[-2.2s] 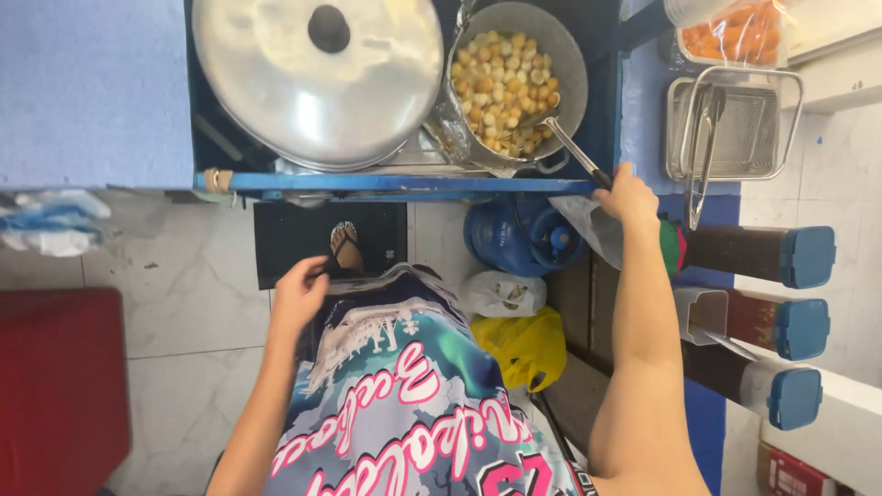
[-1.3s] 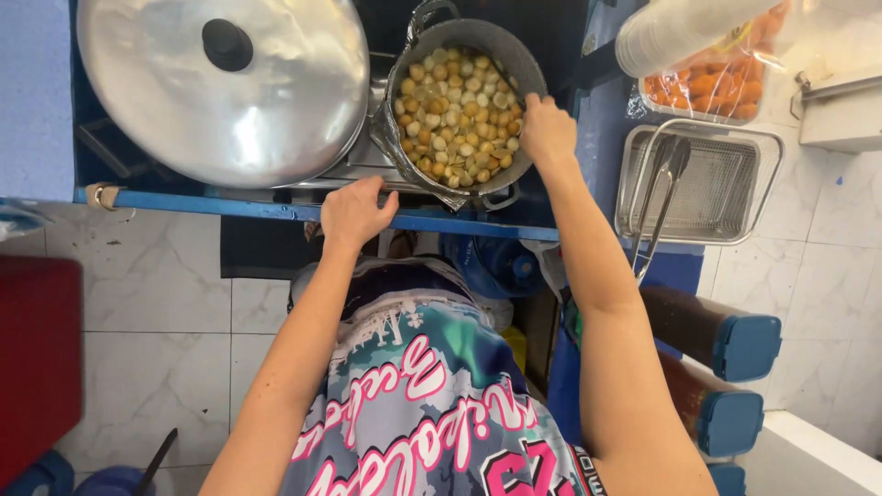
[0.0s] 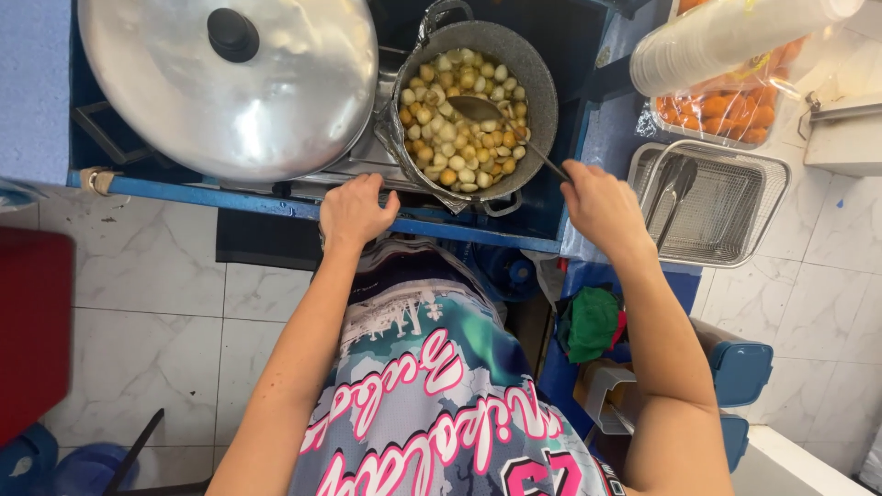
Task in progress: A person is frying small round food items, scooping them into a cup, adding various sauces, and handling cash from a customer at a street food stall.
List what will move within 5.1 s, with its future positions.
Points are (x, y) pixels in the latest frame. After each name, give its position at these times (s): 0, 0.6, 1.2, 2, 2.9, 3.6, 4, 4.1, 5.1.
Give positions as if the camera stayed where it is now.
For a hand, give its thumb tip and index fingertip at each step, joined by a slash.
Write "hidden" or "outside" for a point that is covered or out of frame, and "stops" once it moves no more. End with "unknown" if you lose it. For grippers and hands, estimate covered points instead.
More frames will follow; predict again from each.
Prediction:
metal ladle with black handle: (521, 139) (542, 152) (488, 152) (536, 164) (532, 155) (531, 104) (537, 161) (542, 162) (523, 128)
right hand: (563, 186)/(563, 167) (556, 176)/(559, 175) (503, 173)/(502, 170) (582, 218)/(580, 196) (545, 196)/(547, 180) (553, 161)/(555, 141) (564, 210)/(560, 190) (575, 210)/(571, 192) (580, 162)/(570, 145)

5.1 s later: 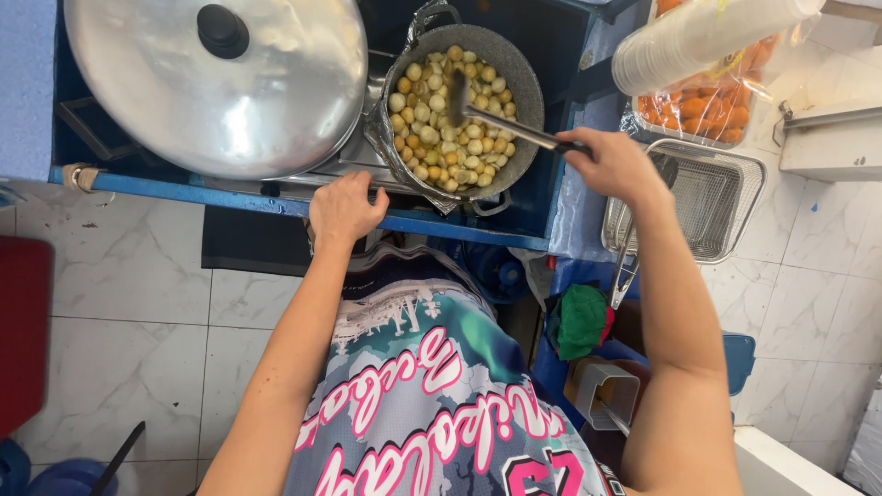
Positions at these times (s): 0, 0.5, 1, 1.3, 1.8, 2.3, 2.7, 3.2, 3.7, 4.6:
metal ladle with black handle: (507, 125) (494, 180) (502, 123) (453, 144) (515, 120) (443, 169) (499, 141) (440, 127) (507, 93) (490, 147)
right hand: (563, 158)/(553, 141) (552, 183)/(542, 175) (554, 159)/(543, 142) (497, 183)/(488, 168) (554, 159)/(548, 146) (485, 198)/(478, 186) (536, 187)/(531, 164) (469, 171)/(465, 150) (531, 148)/(532, 122) (514, 197)/(513, 178)

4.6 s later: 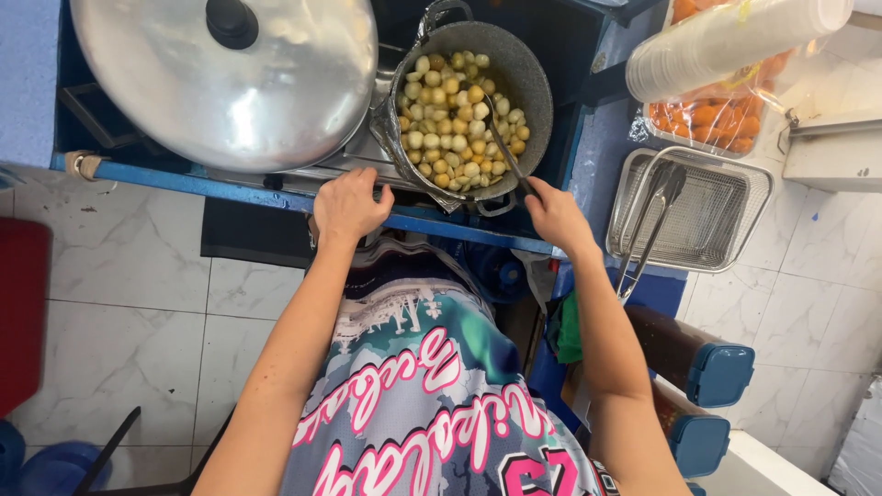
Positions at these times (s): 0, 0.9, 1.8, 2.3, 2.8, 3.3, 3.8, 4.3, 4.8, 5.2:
metal ladle with black handle: (503, 146) (520, 156) (486, 127) (520, 104) (509, 156) (482, 125) (513, 207) (520, 206) stops
metal tongs: (649, 230) (649, 230) (649, 230) (649, 230) (649, 230) (649, 230) (649, 230) (654, 224) (574, 262) (564, 77)
right hand: (525, 198)/(524, 179) (539, 219)/(543, 195) (512, 189)/(511, 165) (546, 168)/(544, 145) (546, 213)/(538, 190) (518, 181)/(507, 159) (560, 264)/(554, 248) (615, 274)/(646, 267) (548, 301)/(573, 297) (563, 138)/(577, 139)

